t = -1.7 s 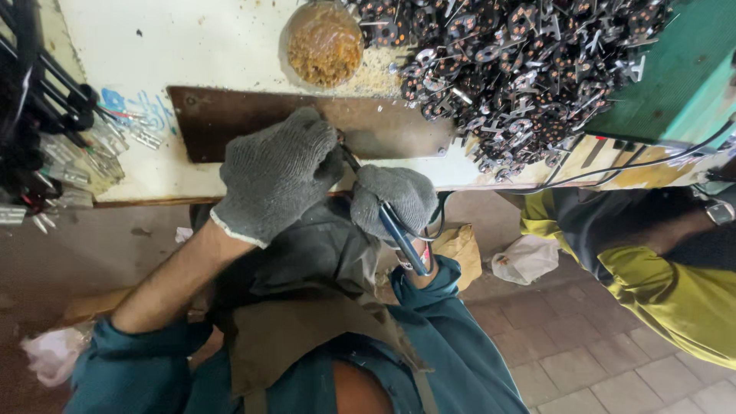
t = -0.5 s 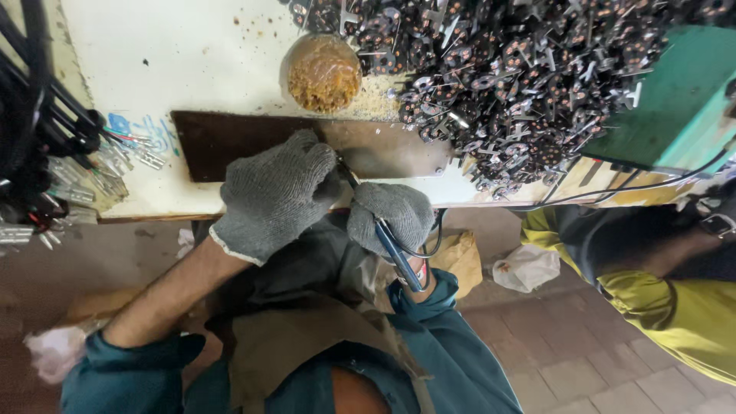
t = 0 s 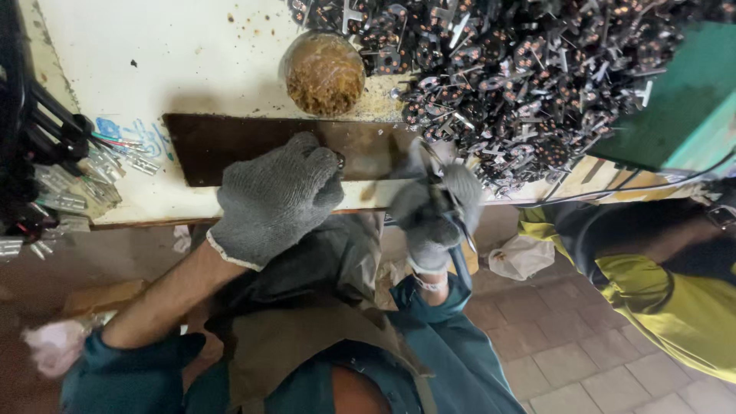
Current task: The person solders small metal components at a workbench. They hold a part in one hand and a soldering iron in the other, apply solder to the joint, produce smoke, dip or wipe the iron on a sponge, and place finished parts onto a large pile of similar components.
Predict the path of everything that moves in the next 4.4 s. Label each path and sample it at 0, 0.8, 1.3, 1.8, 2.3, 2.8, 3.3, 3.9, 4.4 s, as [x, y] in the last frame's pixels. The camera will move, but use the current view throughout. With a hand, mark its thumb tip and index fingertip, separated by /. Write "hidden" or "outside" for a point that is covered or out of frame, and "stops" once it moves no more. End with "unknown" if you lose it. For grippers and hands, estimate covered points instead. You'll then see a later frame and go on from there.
blue-handled soldering iron: [444, 207] [419, 216] [391, 238] [408, 191] [428, 209] [400, 216] [375, 201] [423, 194] [425, 223]
small round black and metal component: hidden [373, 176] [378, 162] [383, 143] [375, 151] stops
left hand: [333, 173]/[327, 168] [336, 173]/[330, 166] [335, 171]/[329, 162] [335, 163]/[329, 159] [331, 158]/[323, 157] [329, 164]/[319, 161] [316, 181]/[302, 156] [409, 171]/[466, 137] [185, 191]/[166, 132]
right hand: [438, 201]/[442, 188] [404, 170]/[413, 174] [363, 231]/[372, 230] [390, 165]/[392, 153] [391, 183]/[402, 174] [369, 212]/[370, 209] [358, 178]/[357, 183] [398, 170]/[404, 164] [375, 188]/[376, 179]

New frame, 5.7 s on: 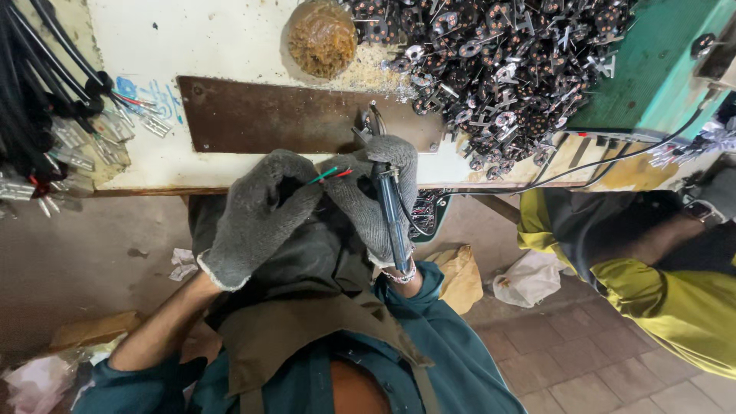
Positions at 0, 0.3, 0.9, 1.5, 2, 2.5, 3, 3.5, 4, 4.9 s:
blue-handled soldering iron: [386, 190] [391, 208] [400, 202] [399, 211] [425, 193] [403, 198] [396, 190] [372, 177] [383, 210] [375, 210]
small round black and metal component: [367, 118] [367, 118] [367, 118] [367, 118] [367, 118] [367, 118] [364, 128] [328, 121] [332, 126] [334, 128]
black cable with red and green wires: [282, 193] [287, 193] [285, 200] [285, 195] [281, 201] [292, 198] [257, 86] [285, 153] [276, 172] [274, 175]
left hand: [312, 194]/[307, 184] [313, 198]/[313, 180] [313, 200]/[318, 190] [317, 196]/[318, 189] [318, 196]/[317, 186] [330, 192]/[330, 185] [298, 62]/[281, 59] [308, 149]/[302, 137] [319, 154]/[316, 142] [328, 161]/[325, 140]
right hand: [327, 184]/[367, 152] [333, 188]/[373, 153] [354, 199]/[385, 162] [352, 200]/[385, 169] [366, 178]/[400, 156] [346, 191]/[395, 164] [369, 165]/[399, 153] [329, 163]/[365, 147] [367, 202]/[372, 182] [353, 188]/[356, 178]

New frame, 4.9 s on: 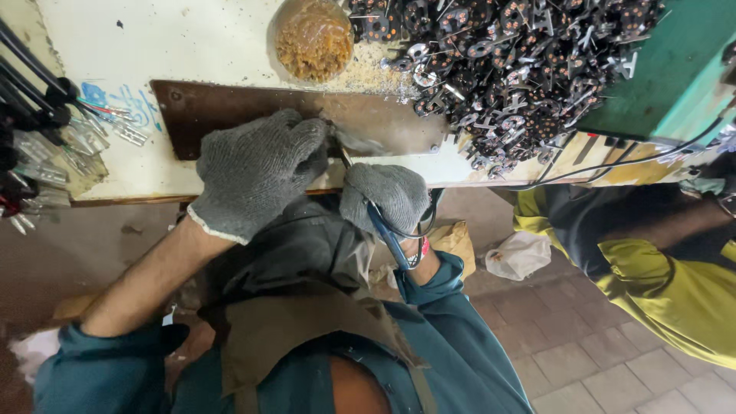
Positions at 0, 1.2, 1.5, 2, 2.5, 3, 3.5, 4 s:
blue-handled soldering iron: [371, 207] [369, 201] [374, 198] [374, 212] [377, 209] [373, 205] [432, 186] [430, 210]
black cable with red and green wires: [265, 173] [263, 170] [261, 171] [207, 202] [208, 203] [209, 201] [210, 193] [209, 187]
left hand: [323, 157]/[318, 134] [325, 152]/[321, 129] [328, 148]/[322, 125] [332, 149]/[320, 143] [334, 163]/[319, 139] [334, 156]/[315, 147] [333, 147]/[322, 128] [328, 138]/[318, 126]
right hand: [349, 182]/[352, 174] [346, 176]/[353, 169] [348, 181]/[362, 168] [352, 194]/[357, 182] [351, 191]/[361, 179] [343, 195]/[360, 175] [416, 165]/[410, 154] [411, 198]/[395, 205]

